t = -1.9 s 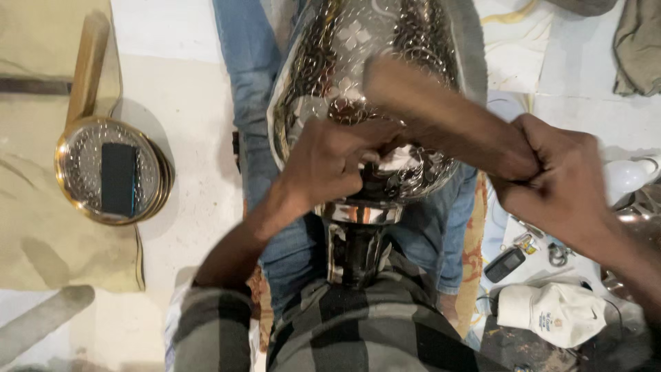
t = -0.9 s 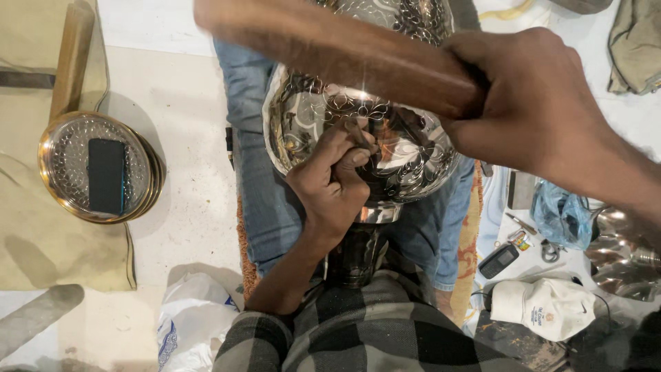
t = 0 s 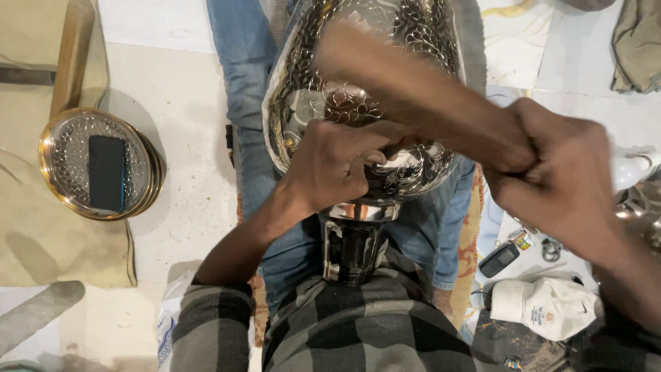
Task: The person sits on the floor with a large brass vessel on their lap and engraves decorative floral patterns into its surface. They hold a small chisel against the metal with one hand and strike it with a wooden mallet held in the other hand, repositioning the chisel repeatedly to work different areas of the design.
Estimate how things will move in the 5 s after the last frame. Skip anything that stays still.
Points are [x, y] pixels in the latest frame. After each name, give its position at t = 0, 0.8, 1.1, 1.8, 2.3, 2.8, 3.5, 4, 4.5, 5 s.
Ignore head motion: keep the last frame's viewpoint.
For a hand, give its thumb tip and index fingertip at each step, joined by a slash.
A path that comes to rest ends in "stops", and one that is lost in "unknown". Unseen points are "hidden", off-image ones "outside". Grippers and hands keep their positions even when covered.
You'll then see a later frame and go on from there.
wooden mallet stick: [434, 101] [477, 217] [534, 237] [541, 267] [540, 270] [537, 270] [604, 226] [505, 168] [510, 185] [485, 194]
small metal chisel: [398, 146] [415, 173] [244, 117] [228, 113] [227, 109] [225, 110] [226, 129] [224, 160] [248, 143] [387, 127]
left hand: [370, 160]/[397, 136] [396, 162]/[429, 180] [259, 124]/[250, 103] [237, 98]/[224, 87] [235, 94]/[223, 81] [233, 92]/[220, 79] [236, 121]/[233, 112] [230, 150]/[229, 142] [271, 145]/[262, 127] [375, 133]/[396, 114]
right hand: [497, 173]/[509, 149] [451, 232]/[468, 238] [500, 242]/[510, 246] [510, 249]/[525, 251] [502, 255]/[521, 254] [500, 256]/[512, 251] [552, 238]/[565, 234] [459, 182]/[471, 184] [477, 200]/[486, 180] [429, 213]/[441, 202]

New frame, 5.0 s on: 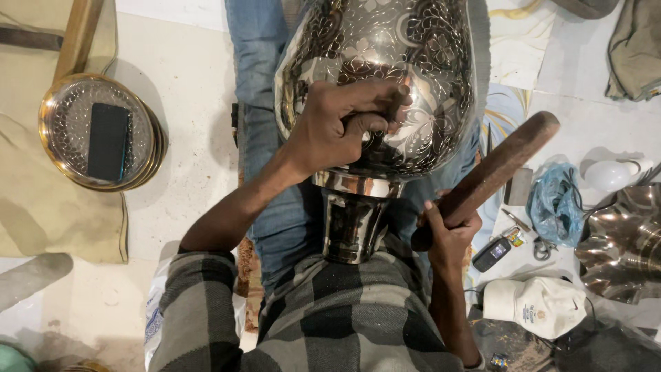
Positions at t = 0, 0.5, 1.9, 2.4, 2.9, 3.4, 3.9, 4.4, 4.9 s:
wooden mallet stick: [485, 182] [476, 176] [421, 187] [421, 187] [421, 187] [421, 187] [421, 187] [425, 191] [448, 201]
small metal chisel: [397, 105] [376, 76] hidden hidden hidden hidden hidden hidden [417, 115]
left hand: [384, 112]/[407, 92] [382, 96]/[394, 70] outside unknown
right hand: [428, 203]/[439, 194] [428, 197]/[440, 185] outside outside outside [417, 356]/[432, 358] [431, 336]/[434, 328] [412, 212]/[451, 190] [432, 223]/[445, 197]

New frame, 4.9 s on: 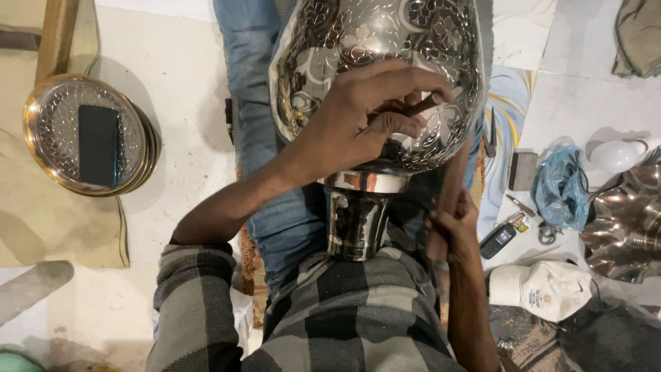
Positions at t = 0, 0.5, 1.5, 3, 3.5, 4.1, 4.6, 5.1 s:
wooden mallet stick: [451, 189] [469, 172] [580, 93] [399, 99] [521, 101] [536, 213] [488, 174] [428, 124]
small metal chisel: [421, 105] [413, 104] [415, 123] [379, 132] [417, 127] [425, 162] [420, 153] [385, 139]
left hand: [417, 124]/[445, 99] [375, 112]/[426, 92] [390, 121]/[419, 113] [363, 129]/[394, 96] [375, 136]/[421, 115] [411, 163]/[429, 158] [390, 133]/[435, 146] [368, 143]/[397, 124]
right hand: [435, 213]/[448, 185] [426, 217]/[435, 200] [490, 172]/[502, 161] [493, 149]/[509, 116] [487, 171]/[502, 152] [444, 208]/[457, 212] [457, 211]/[470, 209] [503, 184]/[526, 159]

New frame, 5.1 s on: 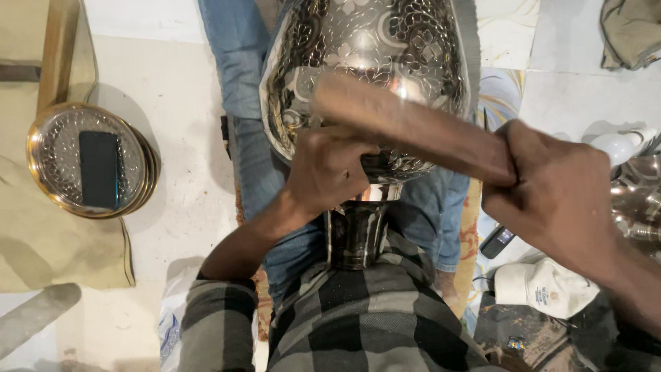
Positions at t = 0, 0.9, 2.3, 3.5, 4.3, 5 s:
wooden mallet stick: [418, 130] [446, 112] [506, 243] [451, 146] [488, 108] [517, 133]
small metal chisel: [377, 148] [395, 137] [416, 186] hidden [403, 145] [408, 157]
left hand: [361, 152]/[387, 133] [365, 145]/[398, 120] [391, 153]/[430, 185] [370, 159]/[388, 145] [375, 142]/[407, 131] [380, 153]/[411, 150]
right hand: [496, 185]/[517, 160] [419, 185]/[434, 170] [430, 220]/[444, 227] [495, 203]/[515, 190] [418, 189]/[431, 174] [475, 194]/[493, 172]

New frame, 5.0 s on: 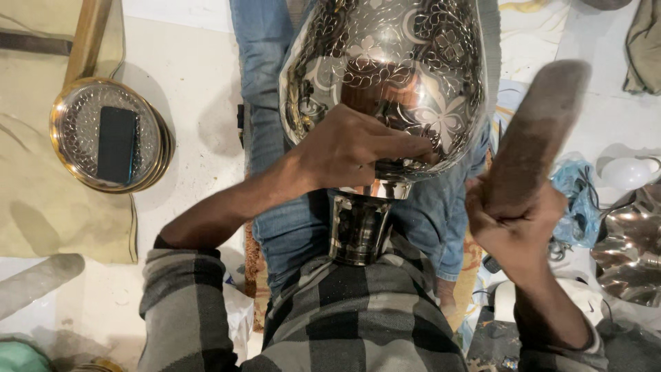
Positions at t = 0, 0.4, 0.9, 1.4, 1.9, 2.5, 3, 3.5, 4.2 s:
wooden mallet stick: [532, 145] [454, 171] [487, 254] [433, 239] [489, 245] [432, 163] [386, 141] [481, 168] [501, 205]
small metal chisel: [419, 159] [421, 174] [423, 193] [408, 202] [414, 190] hidden hidden [423, 164] [427, 172]
left hand: [391, 152]/[423, 152] [390, 174]/[426, 172] [403, 162]/[428, 184] [388, 182]/[408, 197] [391, 162]/[423, 180] [360, 159]/[377, 150] [347, 143]/[351, 141] [406, 154]/[430, 157] [407, 154]/[437, 168]
right hand: [483, 203]/[503, 182] [456, 203]/[473, 195] [431, 208]/[439, 212] [420, 204]/[422, 210] [437, 217]/[447, 221] [499, 216]/[514, 187] [478, 187]/[488, 160] [427, 212]/[440, 205] [455, 214]/[470, 226]

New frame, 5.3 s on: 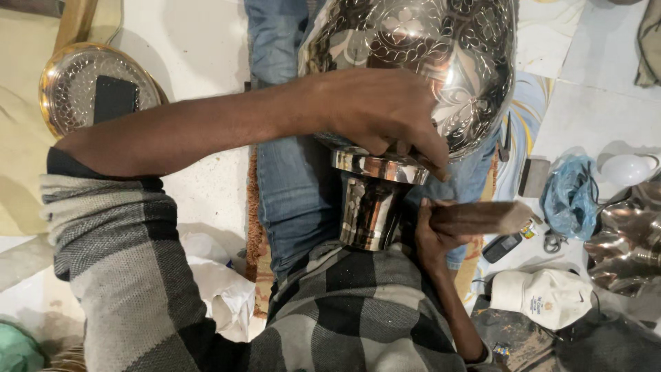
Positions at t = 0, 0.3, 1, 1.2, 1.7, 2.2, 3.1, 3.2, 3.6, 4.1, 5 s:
wooden mallet stick: [477, 218] [468, 202] [457, 207] [467, 185] [452, 142] [395, 129] [513, 115] [506, 141] [496, 195] [464, 193] [488, 177]
small metal chisel: [430, 167] [431, 180] hidden hidden hidden [353, 160] [440, 151] [438, 154] [434, 163] [428, 170] [386, 91]
left hand: [418, 147]/[446, 174] [410, 156]/[436, 176] [414, 161]/[427, 170] [409, 140]/[439, 158] [376, 143]/[400, 125] [363, 150]/[366, 147] [411, 134]/[448, 137] [418, 149]/[447, 148] [418, 138]/[443, 157] [408, 144]/[441, 169] [396, 109]/[394, 79]
right hand: [427, 189]/[433, 193] [427, 188]/[438, 189] [445, 189]/[445, 203] [456, 207]/[471, 211] [519, 192]/[541, 163] [501, 158]/[519, 139] [438, 182]/[454, 172] [439, 191]/[452, 187] [465, 205]/[477, 206] [441, 201]/[455, 204] [427, 197]/[439, 192]

